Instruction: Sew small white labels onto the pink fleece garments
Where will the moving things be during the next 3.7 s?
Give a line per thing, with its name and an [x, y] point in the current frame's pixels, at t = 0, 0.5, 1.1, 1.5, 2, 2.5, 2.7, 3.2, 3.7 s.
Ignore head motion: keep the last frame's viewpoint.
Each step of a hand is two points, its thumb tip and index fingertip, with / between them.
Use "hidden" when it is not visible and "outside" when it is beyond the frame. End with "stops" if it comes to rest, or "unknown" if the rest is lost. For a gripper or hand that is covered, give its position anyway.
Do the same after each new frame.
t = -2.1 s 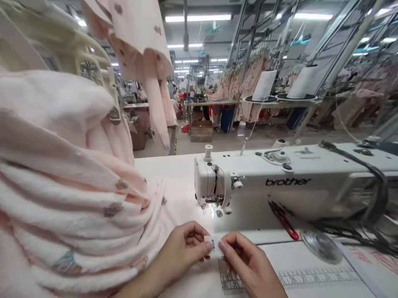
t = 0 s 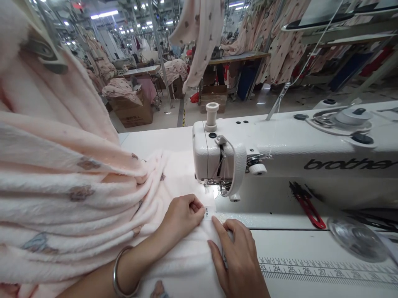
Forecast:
pink fleece garment: [84, 211] [84, 211] [83, 212] [83, 209] [86, 204] [87, 201] [88, 199] [89, 199] [93, 193]
small white label: [207, 212] [207, 212] [207, 215] [208, 213] [208, 211] [206, 197] [205, 195] [204, 192] [206, 188]
left hand: [203, 210]/[202, 213] [203, 210]/[202, 213] [199, 241]/[211, 222] [197, 242]/[213, 222] [196, 240]/[211, 219] [195, 224]/[206, 205] [194, 219]/[206, 202] [193, 216]/[205, 200] [194, 204]/[204, 193]
right hand: [215, 242]/[215, 220] [215, 241]/[215, 219] [214, 241]/[215, 221] [215, 240]/[214, 221] [213, 243]/[214, 220] [226, 188]/[220, 184] [231, 220]/[210, 202] [235, 219]/[210, 198] [238, 222]/[212, 197]

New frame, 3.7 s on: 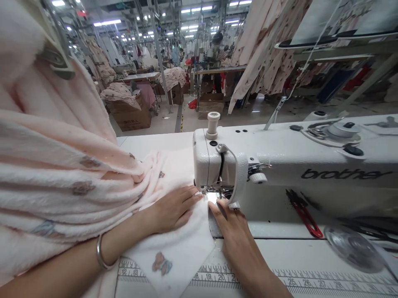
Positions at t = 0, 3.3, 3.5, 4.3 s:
left hand: [192, 211]/[202, 199] outside unknown

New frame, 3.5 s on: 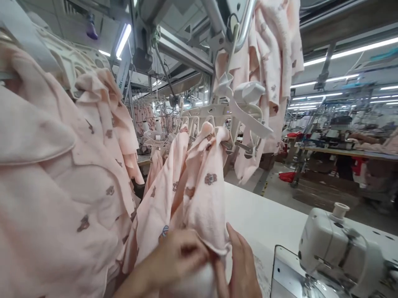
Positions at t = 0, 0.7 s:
pink fleece garment: [190, 207] [186, 219]
left hand: [205, 250]/[207, 259] [150, 198]/[151, 197]
right hand: [228, 256]/[230, 237] [205, 265]/[201, 261]

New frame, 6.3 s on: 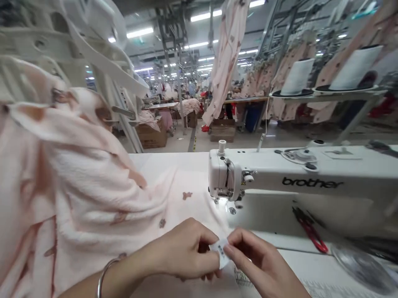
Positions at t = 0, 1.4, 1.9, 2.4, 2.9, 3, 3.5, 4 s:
pink fleece garment: [103, 203] [133, 217] [137, 218] [136, 218] stops
small white label: [220, 252] [218, 223] [218, 228] [219, 227] [219, 224] [220, 226] [220, 226] [217, 221]
left hand: [213, 258]/[220, 274] [215, 216]/[211, 219] [219, 223]/[215, 227] [218, 222]/[215, 226] [211, 233]/[217, 221] [214, 250]/[223, 231] [213, 254]/[223, 234] [210, 246]/[219, 227]

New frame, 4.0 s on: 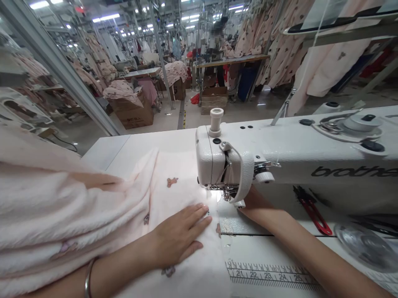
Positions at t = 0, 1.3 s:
pink fleece garment: [99, 228] [107, 215]
small white label: [210, 213] [206, 195]
left hand: [202, 245]/[212, 220] [198, 221]/[208, 203]
right hand: [229, 184]/[229, 184] [236, 224]/[213, 203]

